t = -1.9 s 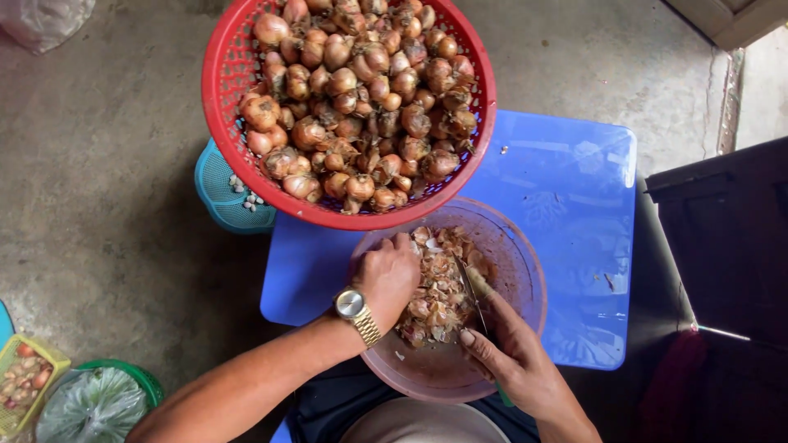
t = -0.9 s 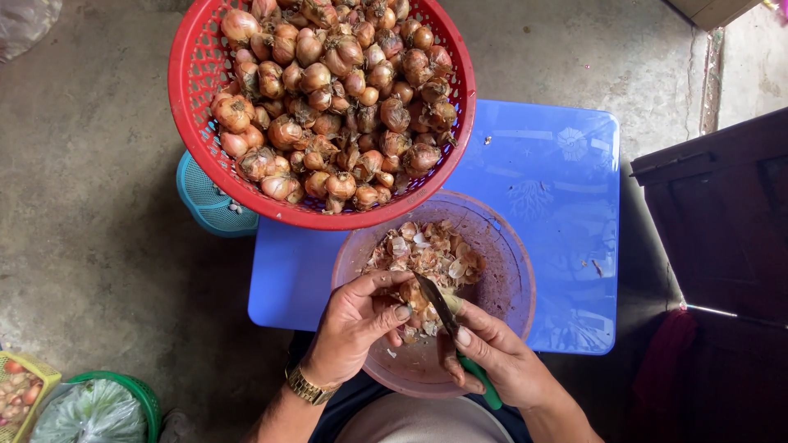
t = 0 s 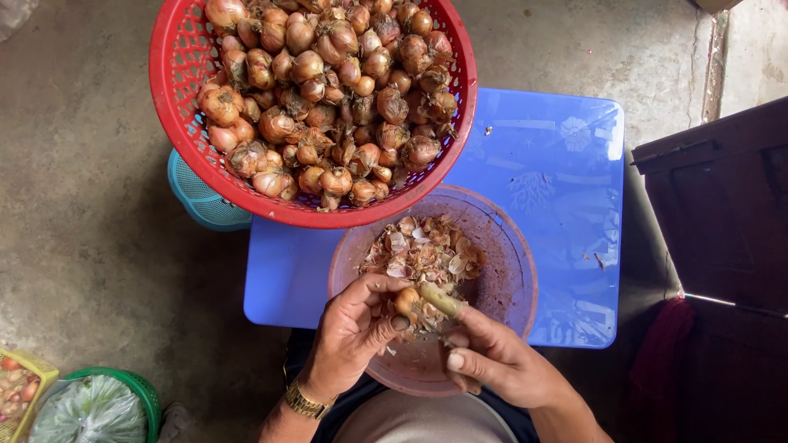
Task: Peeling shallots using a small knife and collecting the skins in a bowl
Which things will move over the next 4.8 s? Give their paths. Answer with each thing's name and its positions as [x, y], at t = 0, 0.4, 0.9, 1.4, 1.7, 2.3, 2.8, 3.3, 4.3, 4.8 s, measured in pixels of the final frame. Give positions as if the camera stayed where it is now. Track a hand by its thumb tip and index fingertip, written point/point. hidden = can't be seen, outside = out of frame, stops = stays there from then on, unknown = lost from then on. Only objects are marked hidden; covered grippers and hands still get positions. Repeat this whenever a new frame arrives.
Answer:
small green-handled knife: [441, 335] [438, 348] [438, 349] [434, 342] [434, 344] [445, 335] [448, 338] [433, 350] [429, 336] [429, 337]
shallot: [408, 302] [400, 301] [400, 306] [399, 320] [398, 320] [417, 310] [404, 305] [401, 313] stops
left hand: [405, 323]/[403, 290] [398, 322]/[401, 283] [405, 336]/[404, 293] [420, 339]/[400, 307] [415, 345]/[409, 315] [410, 329]/[401, 300] [400, 331]/[393, 291] [404, 339]/[395, 306] [417, 334]/[405, 291] [421, 332]/[408, 299]
right hand: [451, 357]/[427, 291] [441, 367]/[421, 298] [439, 369]/[419, 300] [435, 361]/[412, 304] [434, 361]/[410, 313] [447, 352]/[426, 297] [449, 354]/[425, 286] [432, 369]/[420, 297] [428, 352]/[409, 296] [430, 354]/[405, 311]

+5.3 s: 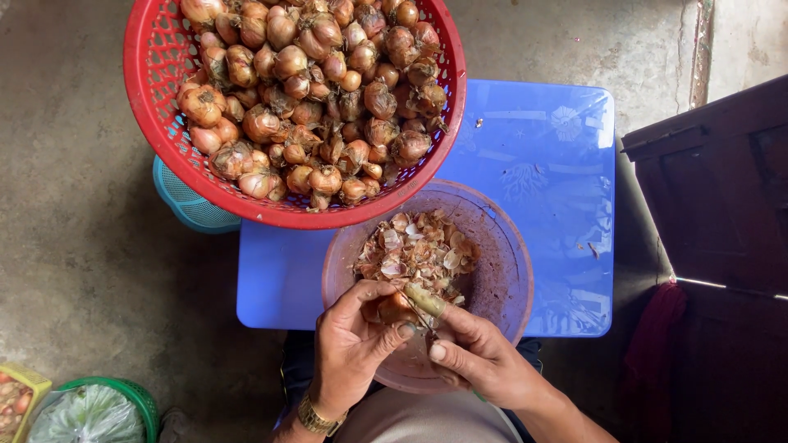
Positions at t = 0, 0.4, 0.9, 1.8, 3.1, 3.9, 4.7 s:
small green-handled knife: [431, 333] [464, 300] [432, 336] [433, 347] [431, 345] [450, 327] [434, 338]
shallot: [394, 308] [414, 319] [396, 304] [396, 309] [393, 328] [390, 296] [394, 297]
left hand: [409, 330]/[394, 291] [416, 339]/[414, 305] [403, 324]/[393, 289] [404, 338]/[400, 291] [401, 336]/[386, 327] [392, 311]/[377, 289] [399, 318]/[377, 287]
right hand: [433, 348]/[410, 289] [433, 326]/[425, 277] [442, 355]/[420, 289] [431, 366]/[410, 294] [431, 366]/[403, 308] [449, 330]/[429, 274] [436, 358]/[419, 287]

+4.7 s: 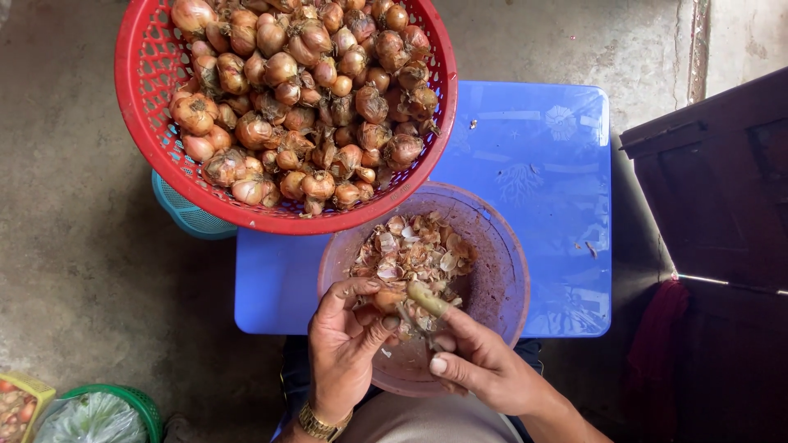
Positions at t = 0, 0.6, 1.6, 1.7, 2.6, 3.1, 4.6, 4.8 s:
small green-handled knife: [430, 341] [426, 332] [426, 341] [426, 341] [432, 332] [428, 339] [447, 310] [457, 298]
shallot: [389, 300] [392, 315] [399, 303] [394, 305] [390, 314] [383, 308] [381, 305] [383, 316]
left hand: [394, 322]/[373, 291] [411, 329]/[386, 318] [402, 325]/[386, 282] [402, 329]/[387, 290] [401, 326]/[392, 304] [398, 326]/[388, 293] [382, 321]/[366, 294] [385, 331]/[384, 310]
right hand: [431, 361]/[415, 290] [428, 351]/[407, 313] [430, 367]/[418, 290] [427, 364]/[415, 295] [431, 345]/[409, 312] [427, 356]/[415, 284] [439, 326]/[422, 272] [420, 329]/[429, 259]

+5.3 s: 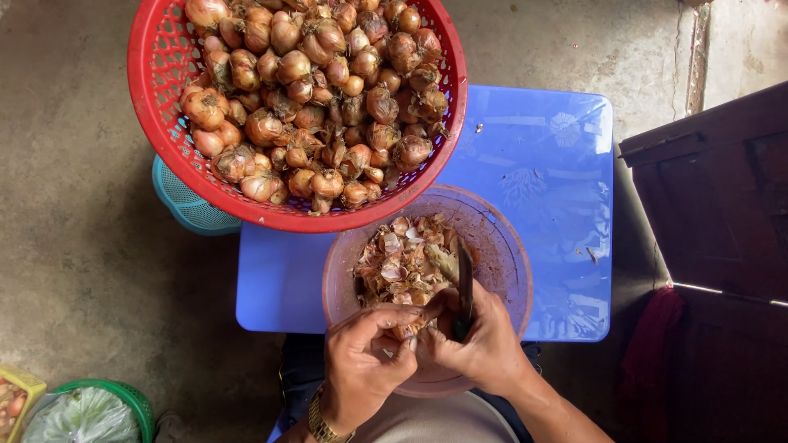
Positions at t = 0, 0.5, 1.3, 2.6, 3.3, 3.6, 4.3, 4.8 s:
small green-handled knife: [464, 302] [467, 297] [460, 303] [467, 299] [438, 336] [436, 337] [433, 349] [440, 340]
shallot: [408, 327] [420, 324] [410, 316] [402, 314] [381, 309] [392, 305] [395, 309] [403, 321]
left hand: [407, 343]/[414, 318] [407, 327]/[423, 309] [417, 319]/[407, 308] [403, 321]/[400, 307] [379, 309]/[382, 297] [399, 321]/[396, 299] [405, 332]/[391, 327] [391, 338]/[399, 302]
right hand: [424, 327]/[428, 289] [435, 320]/[433, 284] [424, 328]/[430, 254] [438, 306]/[433, 292] [442, 352]/[419, 300] [440, 351]/[413, 306] [433, 370]/[408, 305] [441, 348]/[423, 328]

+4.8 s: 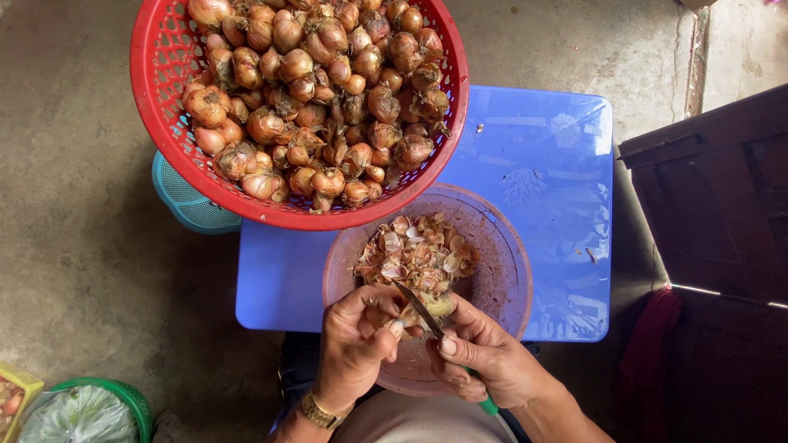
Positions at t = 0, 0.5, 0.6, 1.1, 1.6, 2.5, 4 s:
shallot: [404, 317] [403, 306] [405, 307] [393, 298] [406, 302] stops
left hand: [392, 335]/[400, 299] [408, 316]/[391, 293] [406, 312]/[395, 294] [389, 312]/[389, 289] [395, 323]/[393, 288] [401, 317]/[399, 288] [402, 306]/[403, 291]
right hand: [442, 345]/[423, 326] [434, 341]/[423, 315] [435, 343]/[425, 315] [454, 333]/[441, 309] [434, 354]/[412, 292] [438, 342]/[415, 292] [440, 346]/[423, 293]

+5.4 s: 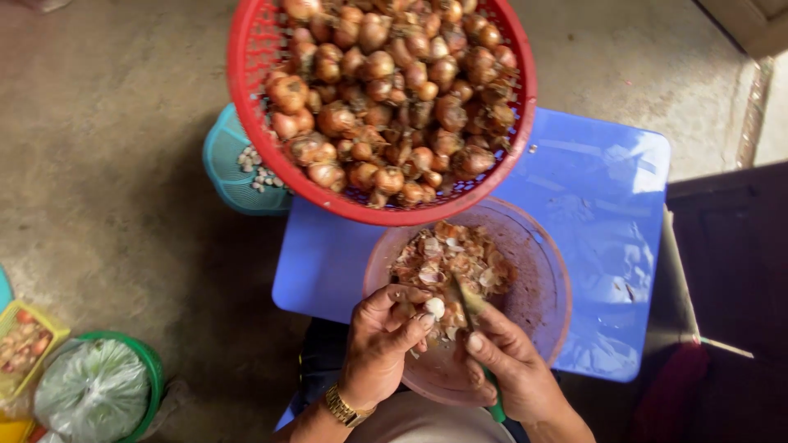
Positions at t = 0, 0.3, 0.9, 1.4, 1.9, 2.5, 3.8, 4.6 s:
small green-handled knife: [473, 335] [486, 319] [469, 325] [479, 343] [476, 343] [471, 343] [478, 344] [479, 346]
shallot: [433, 308] [285, 232] hidden hidden hidden hidden hidden hidden
shallot: hidden hidden [326, 266] [435, 309] [436, 307] [437, 313] [439, 293] [440, 294]
left hand: [428, 321]/[422, 300] [279, 235]/[275, 230] [334, 270]/[337, 253] [438, 317]/[431, 296] [441, 325]/[427, 293] [451, 333]/[432, 320] [436, 310]/[423, 291] [436, 308]/[438, 280]
right hand: [472, 341]/[464, 287] [483, 314]/[471, 268] [468, 336]/[455, 283] [481, 355]/[461, 305] [477, 358]/[457, 302] [466, 358]/[448, 322] [477, 358]/[467, 284] [477, 360]/[468, 292]

